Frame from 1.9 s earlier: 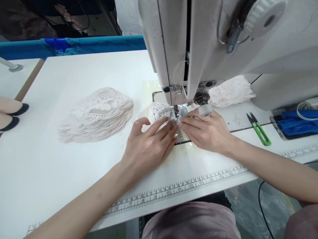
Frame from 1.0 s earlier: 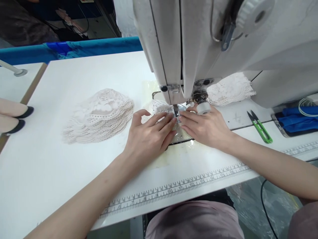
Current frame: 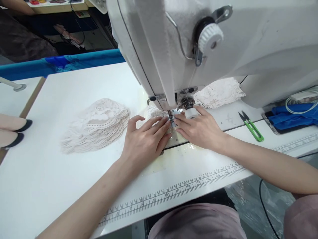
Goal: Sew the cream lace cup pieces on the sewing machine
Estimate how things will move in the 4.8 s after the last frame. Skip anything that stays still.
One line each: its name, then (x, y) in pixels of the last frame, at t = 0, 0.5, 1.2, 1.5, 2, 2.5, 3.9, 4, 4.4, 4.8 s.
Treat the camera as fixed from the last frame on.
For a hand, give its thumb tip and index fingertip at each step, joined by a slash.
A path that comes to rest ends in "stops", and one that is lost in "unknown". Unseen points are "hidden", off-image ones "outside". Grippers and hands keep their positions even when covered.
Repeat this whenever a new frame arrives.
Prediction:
cream lace cup piece: (161, 114) (167, 128) (175, 130) (178, 126) (178, 125) (178, 122) (178, 119) (178, 118) (178, 116) (178, 114)
left hand: (169, 132)/(173, 126) (164, 131)/(166, 120) (162, 134)/(172, 127) (164, 138)/(176, 131) (165, 139)/(177, 131) (165, 139)/(178, 132) (161, 135)/(172, 128) (161, 135)/(172, 128) (157, 132)/(170, 125) (158, 130)/(168, 122)
right hand: (176, 127)/(176, 121) (173, 136)/(173, 132) (177, 132)/(179, 131) (181, 127)/(178, 122) (179, 126)/(177, 121) (184, 126)/(176, 127) (185, 127)/(179, 131) (184, 127)/(178, 131) (185, 125)/(178, 128) (184, 125)/(176, 126)

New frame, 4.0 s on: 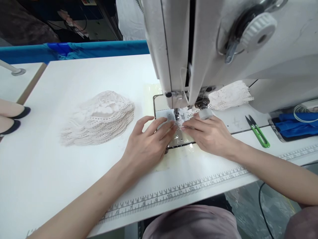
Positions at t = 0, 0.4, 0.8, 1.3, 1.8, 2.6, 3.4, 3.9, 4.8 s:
cream lace cup piece: (186, 118) (185, 115) (185, 113) (182, 112) (179, 112) (203, 175) (201, 178) (181, 164) (185, 199)
left hand: (167, 134)/(178, 127) (163, 130)/(176, 124) (164, 128)/(174, 121) (168, 126)/(174, 116) (166, 126)/(175, 116) (176, 141)/(178, 129) (189, 148)/(180, 149) (179, 142)/(174, 135) (184, 201)/(184, 179)
right hand: (192, 127)/(184, 130) (192, 125)/(184, 127) (191, 125)/(182, 125) (192, 121)/(181, 121) (192, 120)/(185, 118) (192, 147)/(186, 140) (187, 145)/(187, 143) (189, 142)/(191, 145) (201, 191)/(183, 182)

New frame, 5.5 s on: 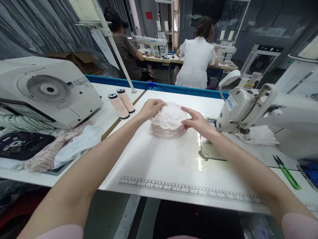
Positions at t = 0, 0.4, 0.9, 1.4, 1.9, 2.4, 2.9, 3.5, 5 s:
cream lace cup piece: (258, 134) (258, 134) (258, 134) (258, 134) (257, 129) (257, 129) (241, 143) (227, 167) (226, 159)
left hand: (166, 103)/(165, 108) (165, 110)/(166, 111) (170, 107)/(168, 108) (226, 154)/(229, 153) (219, 152)/(222, 150) (221, 152)/(221, 151) (220, 150)/(214, 151) (224, 155)/(220, 156) (218, 148)/(214, 150)
right hand: (181, 123)/(181, 108) (186, 122)/(182, 109) (213, 155)/(203, 155) (248, 136)/(245, 135) (242, 135)/(237, 136) (243, 136)/(236, 138) (241, 158)/(231, 154) (229, 161)/(223, 151) (226, 153)/(223, 149)

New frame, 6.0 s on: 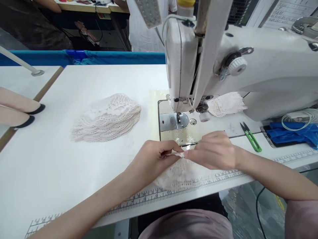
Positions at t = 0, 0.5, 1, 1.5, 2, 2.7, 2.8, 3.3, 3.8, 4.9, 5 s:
cream lace cup piece: (179, 170) (187, 151) (188, 146) (185, 143) (184, 140) (183, 136) (183, 135) (181, 128) (183, 123) (180, 128) (180, 127)
left hand: (179, 151)/(181, 156) (179, 146)/(181, 141) (180, 146)/(184, 138) (180, 141)/(182, 132) (180, 139)/(183, 130) (180, 136)/(182, 126) (179, 136)/(183, 127) (174, 142)/(175, 146) (183, 129)/(172, 139) (175, 141)/(183, 135) (176, 139)/(182, 133)
right hand: (187, 155)/(188, 158) (182, 130)/(180, 132) (196, 116)/(203, 117) (185, 134)/(185, 125) (185, 132)/(187, 126) (187, 127)/(186, 121) (187, 127)/(187, 121) (195, 137)/(196, 142) (193, 123)/(184, 122) (194, 132)/(187, 136) (193, 131)/(187, 135)

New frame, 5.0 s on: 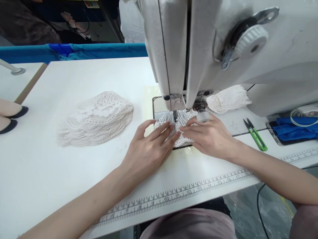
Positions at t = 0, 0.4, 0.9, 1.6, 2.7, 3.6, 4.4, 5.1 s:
cream lace cup piece: (177, 127) (176, 123) (177, 120) (175, 123) (172, 117) (169, 110) (170, 130) (181, 138)
left hand: (173, 141)/(180, 134) (172, 133)/(179, 127) (176, 123)/(176, 134) (179, 147)/(183, 135) (174, 139)/(180, 130) (175, 134)/(178, 126) (166, 131)/(168, 128) (177, 142)/(180, 131)
right hand: (192, 131)/(185, 136) (186, 127)/(185, 128) (182, 122)/(182, 123) (186, 132)/(183, 136) (191, 128)/(180, 126) (191, 124)/(184, 123) (198, 121)/(187, 127) (194, 127)/(185, 128)

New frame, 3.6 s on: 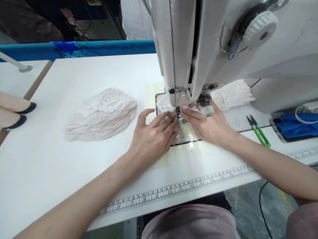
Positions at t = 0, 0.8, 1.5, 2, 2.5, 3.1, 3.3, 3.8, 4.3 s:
cream lace cup piece: (171, 106) (173, 125) (184, 133) (185, 132) (184, 131) (178, 124) (180, 129) (180, 129) (179, 125)
left hand: (178, 129)/(181, 122) (169, 126)/(171, 123) (179, 137)/(183, 127) (181, 137)/(184, 126) (181, 136)/(184, 124) (174, 137)/(179, 136) (176, 141)/(184, 129) (175, 141)/(183, 131) (171, 135)/(181, 126)
right hand: (194, 120)/(186, 119) (201, 117)/(189, 123) (197, 123)/(188, 124) (196, 123)/(188, 122) (196, 123)/(187, 121) (185, 146)/(185, 128) (194, 129)/(186, 132) (192, 131)/(190, 136) (189, 127)/(185, 130)

